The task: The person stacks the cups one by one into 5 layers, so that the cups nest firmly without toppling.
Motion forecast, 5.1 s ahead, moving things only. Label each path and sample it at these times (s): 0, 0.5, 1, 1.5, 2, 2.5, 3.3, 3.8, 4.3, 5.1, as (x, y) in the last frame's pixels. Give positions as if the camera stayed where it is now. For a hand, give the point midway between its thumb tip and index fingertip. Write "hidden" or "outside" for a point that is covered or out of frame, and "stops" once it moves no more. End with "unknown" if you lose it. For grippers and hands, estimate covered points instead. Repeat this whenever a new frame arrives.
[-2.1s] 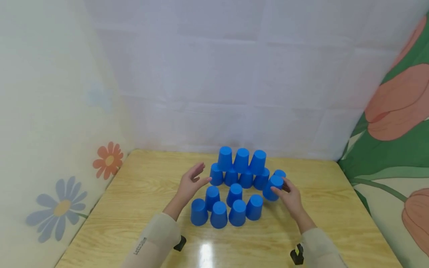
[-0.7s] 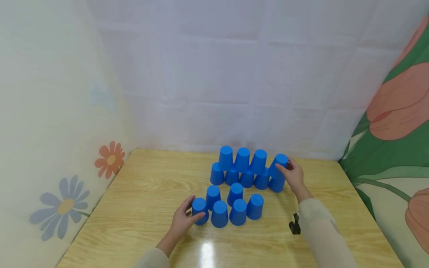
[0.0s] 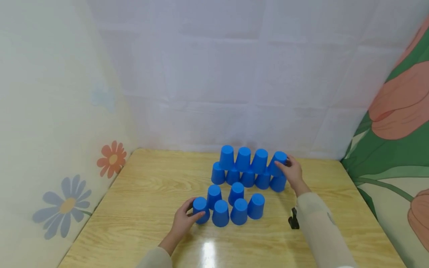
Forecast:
blue plastic cup: (201, 210) (201, 210) (201, 210) (197, 206) (194, 195) (197, 184) (212, 160) (225, 151) (240, 144) (252, 140)
left hand: (188, 201) (188, 202) (188, 201) (184, 198) (182, 187) (184, 175) (199, 151) (212, 142) (226, 135) (240, 132)
right hand: (264, 158) (264, 157) (267, 155) (268, 159) (262, 173) (253, 187) (242, 197) stops

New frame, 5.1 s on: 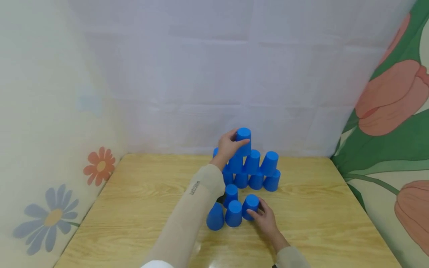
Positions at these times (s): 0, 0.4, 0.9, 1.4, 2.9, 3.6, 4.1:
blue plastic cup: (250, 207) (250, 207) (250, 207) hidden (250, 206) (253, 193) (262, 172)
left hand: (231, 134) (233, 135) (233, 134) (233, 134) (214, 143) (204, 164) (197, 181)

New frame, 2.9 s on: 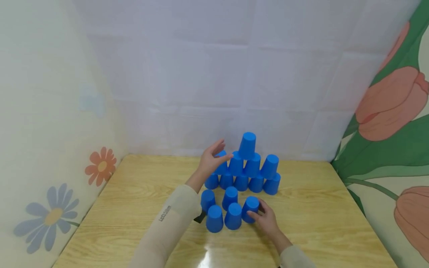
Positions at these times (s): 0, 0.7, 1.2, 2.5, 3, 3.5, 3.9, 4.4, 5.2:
blue plastic cup: (250, 209) (253, 196) (262, 175) (267, 148) stops
blue plastic cup: (208, 200) (208, 200) (208, 200) (208, 201) (208, 201) (207, 200) (207, 199) (207, 198) (197, 178)
left hand: (215, 145) (205, 166) (197, 183) (196, 193) (196, 194) unknown
right hand: (236, 201) (240, 188) (249, 168) (253, 142) unknown

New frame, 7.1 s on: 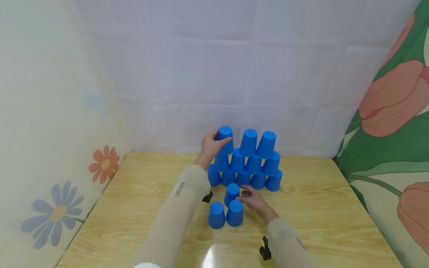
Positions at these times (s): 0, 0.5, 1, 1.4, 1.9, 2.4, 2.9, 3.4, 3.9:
blue plastic cup: (232, 194) (232, 194) (232, 194) (232, 194) (233, 194) (235, 190) (239, 184) (244, 177) (251, 172)
left hand: (213, 132) (216, 133) (219, 133) (219, 134) (214, 133) (207, 134) (204, 138) (200, 149) (200, 169)
right hand: (225, 190) (222, 189) (219, 189) (218, 189) (218, 189) (221, 184) (225, 177) (231, 171) (237, 166)

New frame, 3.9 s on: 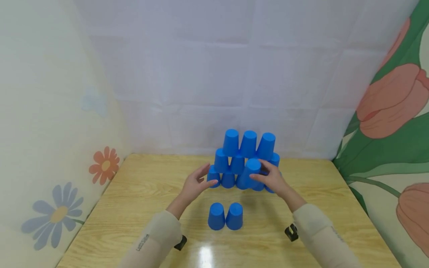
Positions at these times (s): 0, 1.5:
blue plastic cup: (251, 173) (257, 143)
left hand: (200, 170) (204, 204)
right hand: (237, 167) (244, 136)

